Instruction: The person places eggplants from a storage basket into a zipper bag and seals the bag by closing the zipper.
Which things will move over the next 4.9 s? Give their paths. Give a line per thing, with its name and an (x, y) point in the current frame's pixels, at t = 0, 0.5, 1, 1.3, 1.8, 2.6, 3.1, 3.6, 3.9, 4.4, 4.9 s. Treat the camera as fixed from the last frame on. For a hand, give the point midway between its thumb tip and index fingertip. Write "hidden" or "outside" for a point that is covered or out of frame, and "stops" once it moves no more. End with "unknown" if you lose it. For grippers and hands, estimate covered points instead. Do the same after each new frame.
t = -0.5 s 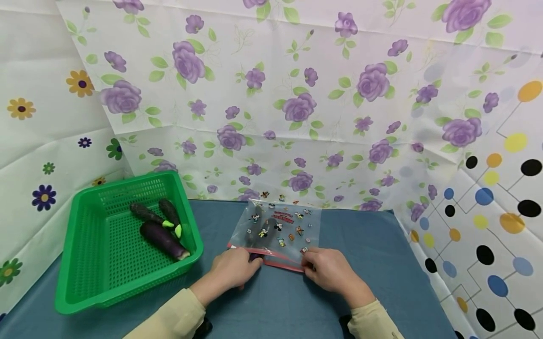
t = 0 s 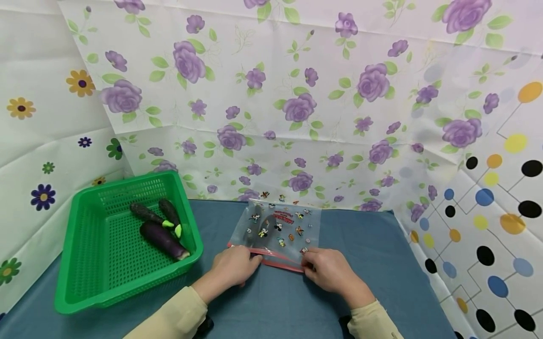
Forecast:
left hand: (253, 264) (252, 260) (250, 261) (250, 262) (251, 259) (253, 264) (255, 253) (255, 237) (250, 232) (242, 224) (233, 221)

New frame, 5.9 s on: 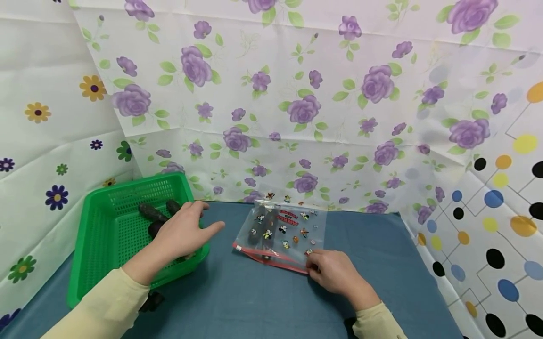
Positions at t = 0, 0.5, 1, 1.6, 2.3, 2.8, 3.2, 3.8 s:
plump purple eggplant: (158, 232) (158, 232) (158, 232) (158, 232) (158, 232) (158, 232) (175, 241) (174, 242)
left hand: (216, 213) (205, 210) (198, 206) (190, 209) (177, 217) (172, 224) (174, 228) (175, 230)

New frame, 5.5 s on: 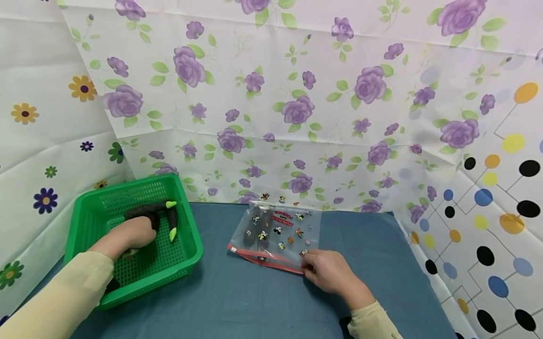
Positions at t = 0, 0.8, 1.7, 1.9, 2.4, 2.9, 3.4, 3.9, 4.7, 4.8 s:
plump purple eggplant: (145, 232) (148, 222) (164, 210) (169, 210) (177, 210) (185, 211) (192, 213) (199, 216) (213, 220) (214, 221)
dark cucumber with light green tip: (149, 209) (151, 208) (145, 218) (144, 220) stops
left hand: (152, 234) (156, 225) (170, 209) (174, 208) (183, 212) (190, 213) (197, 213) (205, 212) (217, 217) (219, 218)

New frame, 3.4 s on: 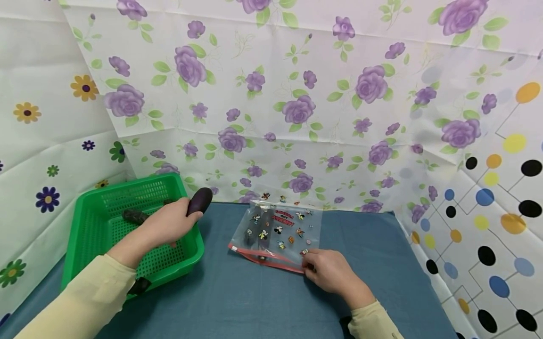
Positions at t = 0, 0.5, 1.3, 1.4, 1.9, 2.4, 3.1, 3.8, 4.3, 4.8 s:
plump purple eggplant: (193, 212) (200, 215) (214, 220) (215, 221) (223, 224) (233, 227) (242, 239) (249, 247) (256, 256) (262, 264)
left hand: (198, 212) (206, 211) (218, 216) (220, 218) (228, 220) (235, 224) (244, 236) (252, 245) (258, 253) (264, 262)

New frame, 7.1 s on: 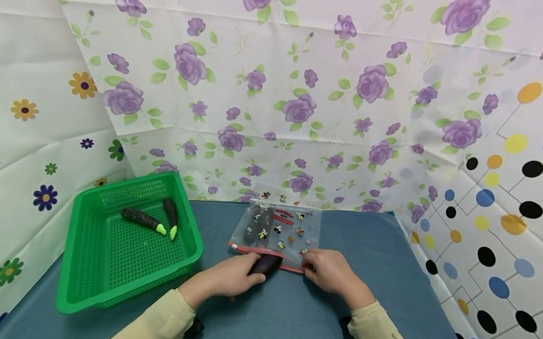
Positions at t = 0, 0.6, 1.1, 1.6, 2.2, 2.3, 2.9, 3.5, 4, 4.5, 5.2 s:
plump purple eggplant: (264, 266) (264, 264) (265, 261) (264, 260) (265, 255) (265, 254) (267, 252) (268, 248) (270, 245) (272, 242) (273, 238)
left hand: (262, 266) (259, 263) (256, 265) (255, 268) (258, 272) (258, 272) (255, 270) (258, 267) (252, 263) (253, 258) (257, 257)

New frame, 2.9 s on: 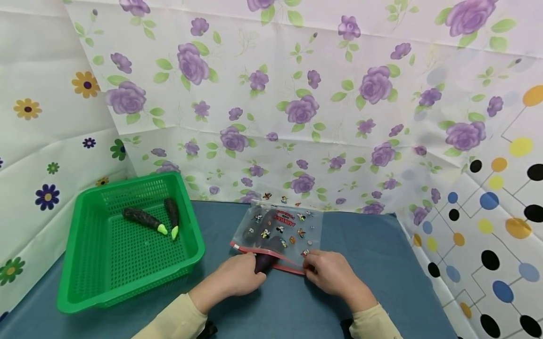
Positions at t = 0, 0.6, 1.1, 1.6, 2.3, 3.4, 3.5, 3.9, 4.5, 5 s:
plump purple eggplant: (268, 253) (270, 249) (272, 246) (274, 243) (275, 239) (277, 236) stops
left hand: (256, 271) (259, 268) (254, 264) (255, 259) (258, 258) (261, 253) (261, 253) (263, 257) stops

